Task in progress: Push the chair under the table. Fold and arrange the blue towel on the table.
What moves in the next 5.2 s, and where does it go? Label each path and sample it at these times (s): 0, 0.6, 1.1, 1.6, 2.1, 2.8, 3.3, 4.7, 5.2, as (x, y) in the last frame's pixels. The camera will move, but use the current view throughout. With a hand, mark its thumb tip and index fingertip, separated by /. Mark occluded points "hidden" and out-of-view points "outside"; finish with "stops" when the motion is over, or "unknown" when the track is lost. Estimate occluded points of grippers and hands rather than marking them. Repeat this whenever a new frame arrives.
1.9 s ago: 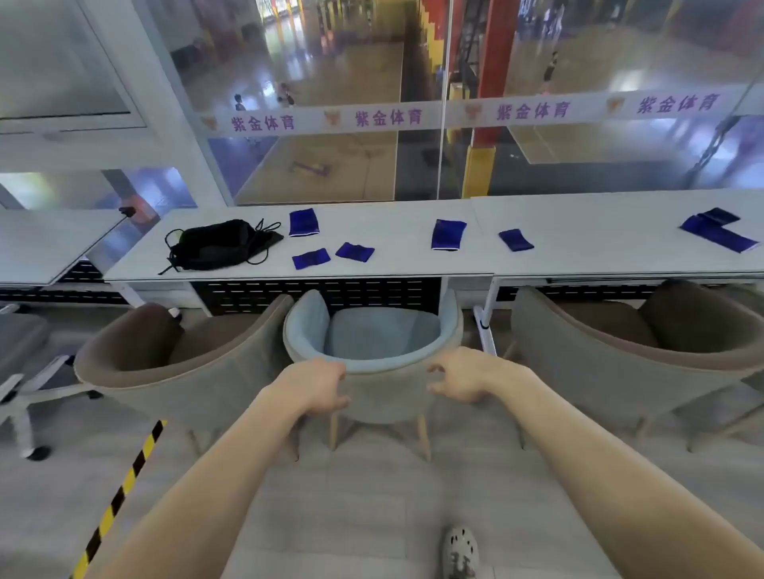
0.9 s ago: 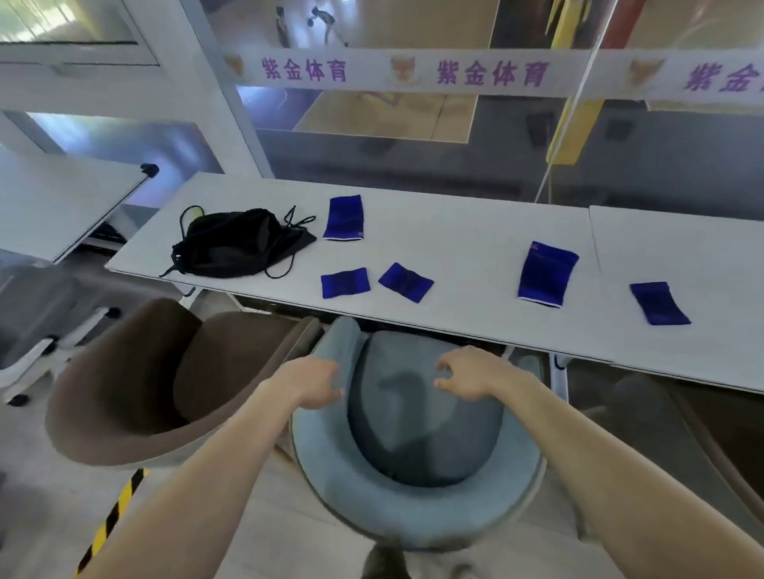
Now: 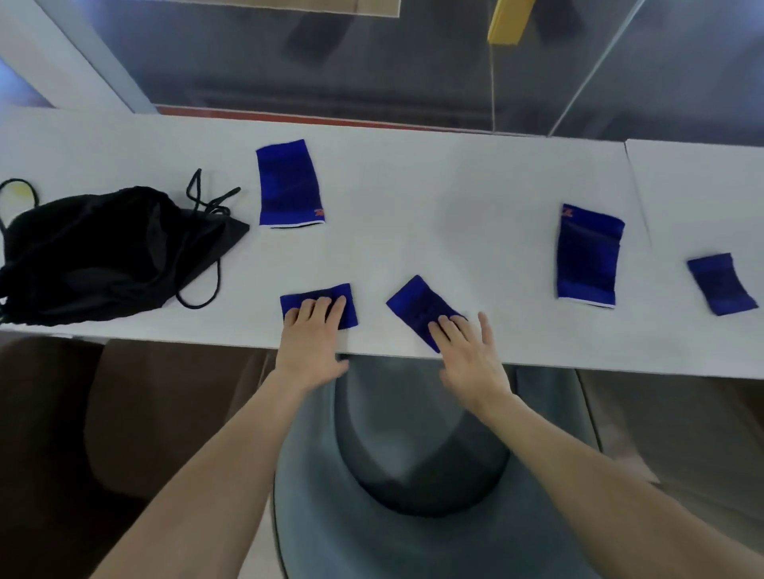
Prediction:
small blue fabric wristband: (319, 306) (404, 326) (586, 441) (620, 432) (613, 431) (648, 431) (659, 438) (574, 414) (566, 439)
small blue fabric wristband: (425, 312) (499, 377) (609, 406) (630, 400) (605, 419) (637, 419) (647, 425) (566, 408) (556, 431)
left hand: (345, 364)/(336, 303) (390, 325)/(393, 324) (570, 396)/(584, 391) (590, 407)/(610, 384) (549, 394)/(571, 353) (588, 399)/(589, 391) (581, 411)/(585, 412) (529, 376)/(539, 337) (523, 411)/(535, 386)
right hand: (447, 372)/(443, 330) (513, 381)/(512, 369) (610, 410)/(610, 397) (637, 401)/(644, 391) (655, 409)/(682, 397) (653, 409)/(682, 401) (671, 411)/(672, 391) (605, 418)/(616, 411) (579, 429)/(589, 445)

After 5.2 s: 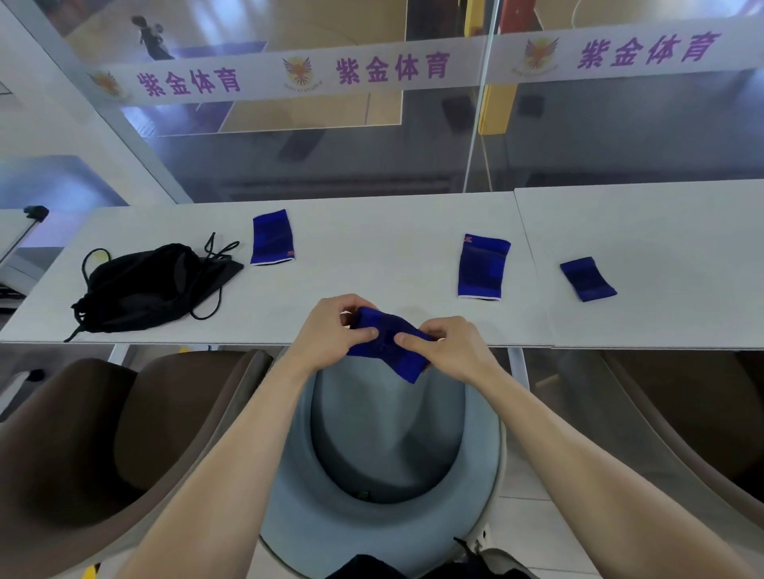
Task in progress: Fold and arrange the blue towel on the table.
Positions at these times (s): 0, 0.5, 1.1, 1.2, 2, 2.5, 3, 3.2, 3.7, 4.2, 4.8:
small blue fabric wristband: (389, 341) (408, 342) (411, 345) (411, 348) (357, 340) (333, 307) (337, 306) stops
small blue fabric wristband: (389, 341) (410, 342) (413, 345) (414, 348) (357, 340) (333, 307) (337, 306) stops
left hand: (371, 333)/(376, 315) (405, 337)/(402, 320) (399, 324)/(395, 325) (397, 326)/(397, 322) (345, 330)/(336, 326) (324, 310)/(321, 303) (327, 322)/(332, 308) (327, 326)/(332, 311) (333, 337)/(336, 321) (452, 377)/(446, 362) (581, 334)/(575, 326)
right hand: (398, 336)/(414, 352) (421, 336)/(425, 338) (422, 338)/(423, 315) (422, 342)/(422, 318) (386, 336)/(390, 331) (374, 343)/(377, 338) (374, 346)/(379, 342) (382, 350)/(387, 347) (414, 357)/(420, 353) (562, 388)/(564, 381) (682, 368)/(678, 361)

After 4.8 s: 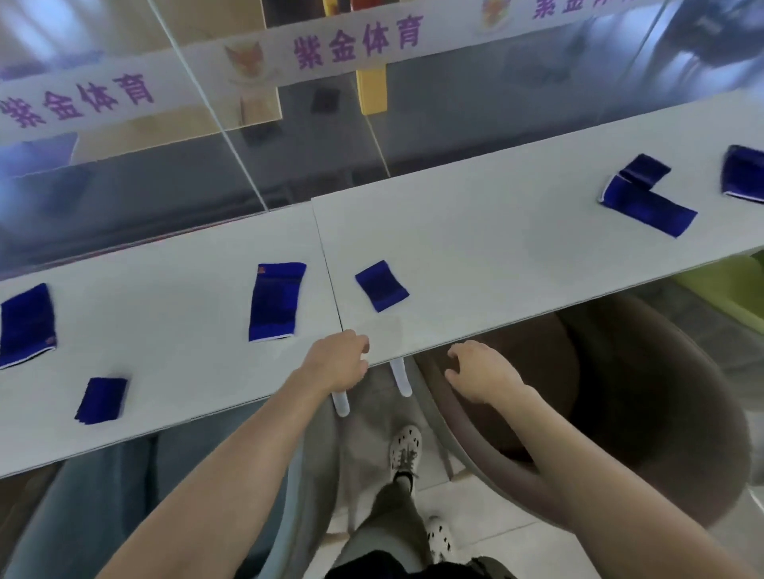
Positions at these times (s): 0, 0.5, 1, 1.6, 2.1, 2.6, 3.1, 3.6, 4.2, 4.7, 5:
small blue fabric wristband: (382, 285) (416, 299) (482, 331) (689, 389) (700, 307) (657, 236) (625, 202) (613, 219) (635, 279) (640, 311) (657, 313)
small blue fabric wristband: (645, 171) (645, 171) (645, 171) (645, 171) (645, 171) (645, 171) (639, 172) (646, 156) (663, 274) (661, 307) (675, 308)
left hand: (362, 358)/(363, 347) (424, 350)/(417, 313) (467, 347)/(473, 342) (682, 383)/(682, 375) (706, 302)/(694, 298) (649, 232)/(653, 230) (615, 202)/(607, 198) (596, 217)/(593, 214) (625, 274)/(626, 265) (628, 300)/(632, 287) (644, 302)/(655, 286)
right hand: (449, 370)/(454, 359) (489, 349)/(496, 347) (572, 378)/(577, 379) outside outside (717, 244)/(711, 248) (653, 176)/(666, 174) (655, 160)/(656, 157) (656, 262)/(649, 261) (660, 286)/(653, 285) (670, 283)/(670, 281)

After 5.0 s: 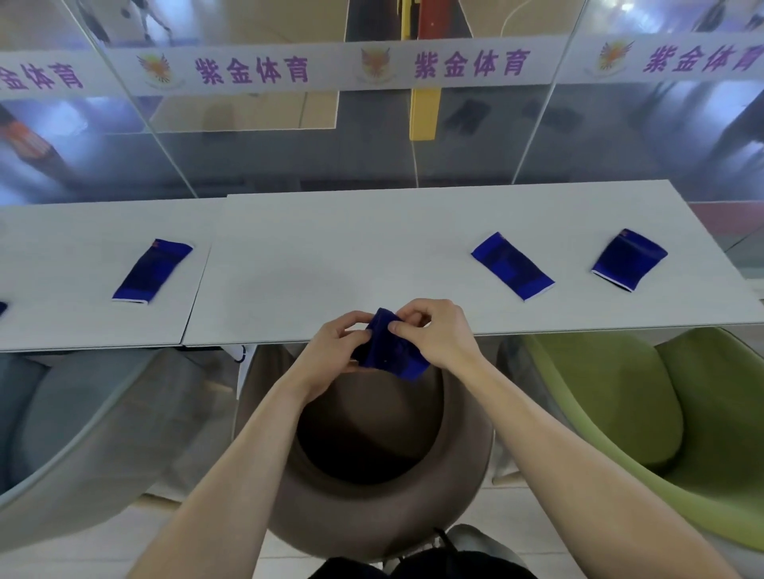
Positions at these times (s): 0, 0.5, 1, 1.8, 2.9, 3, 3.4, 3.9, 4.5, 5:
small blue fabric wristband: (375, 346) (397, 342) (391, 320) (386, 327) (163, 358) (140, 355) (97, 343) (70, 329) (23, 330) (5, 328)
small blue fabric wristband: (395, 346) (406, 343) (392, 320) (387, 327) (158, 358) (134, 355) (91, 343) (66, 329) (18, 329) (1, 327)
left hand: (366, 333)/(383, 323) (389, 344)/(392, 319) (365, 315)/(374, 305) (363, 314)/(368, 304) (147, 367)/(160, 356) (122, 362)/(134, 351) (76, 341)/(95, 343) (49, 331)/(68, 330) outside/(22, 321) outside
right hand: (393, 322)/(396, 321) (403, 318)/(407, 317) (415, 321)/(416, 320) (407, 316)/(420, 298) (153, 357)/(165, 358) (126, 356)/(137, 356) (94, 344)/(94, 351) (64, 316)/(64, 307) (3, 315)/(21, 315) (38, 323)/(57, 317)

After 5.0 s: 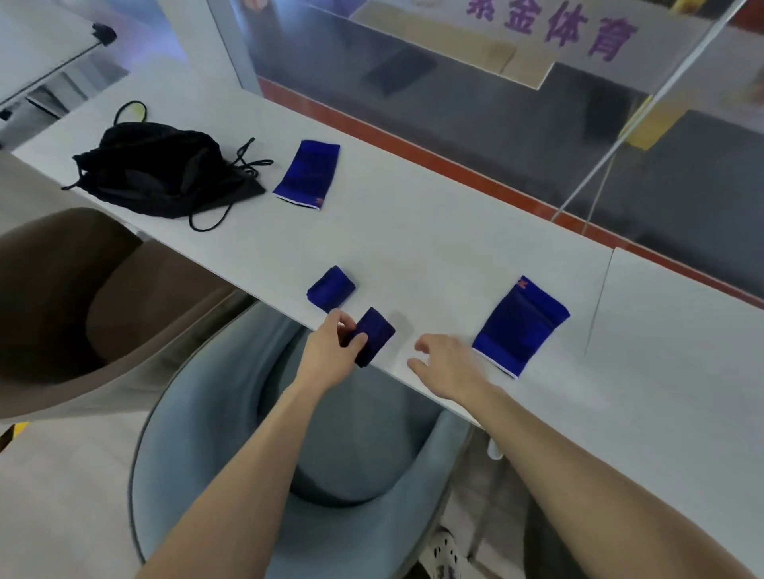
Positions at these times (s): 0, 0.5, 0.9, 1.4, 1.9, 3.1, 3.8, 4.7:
small blue fabric wristband: (369, 335) (379, 318) (379, 313) (367, 303) (369, 301) (365, 307) stops
small blue fabric wristband: (369, 335) (379, 318) (379, 313) (367, 303) (369, 301) (365, 307) stops
blue sleeve with white trim: (308, 173) (308, 173) (308, 173) (308, 173) (308, 173) (319, 177) (428, 263) (456, 357)
blue sleeve with white trim: (521, 326) (521, 326) (521, 326) (521, 326) (521, 326) (521, 326) (521, 324) (549, 393)
left hand: (362, 334)/(353, 330) (370, 321)/(364, 312) (358, 347)/(373, 330) (361, 339)/(361, 304) (363, 329)/(367, 312) (339, 235)/(338, 211) (422, 315)/(439, 304) (422, 412)/(444, 392)
right hand: (412, 357)/(417, 346) (419, 372)/(423, 358) (422, 372)/(423, 361) (428, 374)/(425, 364) (428, 350)/(428, 342) (400, 274)/(397, 266) (496, 358)/(499, 344) (535, 440)/(530, 426)

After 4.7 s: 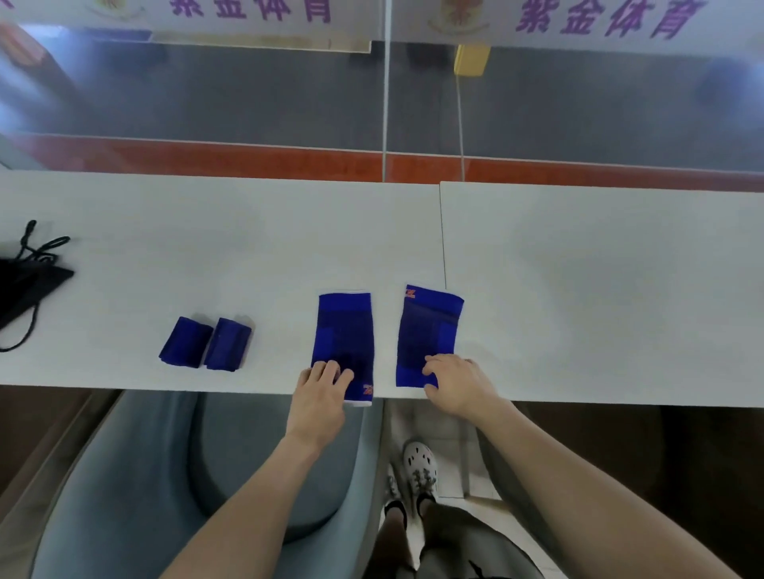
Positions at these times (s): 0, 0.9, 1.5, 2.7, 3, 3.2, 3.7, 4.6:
blue sleeve with white trim: (344, 344) (365, 343) (428, 355) (403, 329) (416, 332) (426, 347) (436, 343) (432, 345)
blue sleeve with white trim: (427, 337) (444, 341) (444, 341) (444, 341) (444, 341) (444, 341) (428, 345) (427, 349)
left hand: (333, 410)/(345, 381) (340, 277)/(347, 281) (397, 356)/(402, 347) (381, 315)/(396, 317) (389, 309)/(404, 305) (402, 314)/(415, 309) (394, 341)/(398, 334) (396, 323)/(395, 320)
right hand: (431, 383)/(427, 372) (387, 327)/(388, 323) (462, 342)/(456, 322) (440, 323)/(442, 313) (437, 340)/(430, 344) (438, 364)/(431, 369) (446, 365)/(440, 360) (448, 368)/(450, 363)

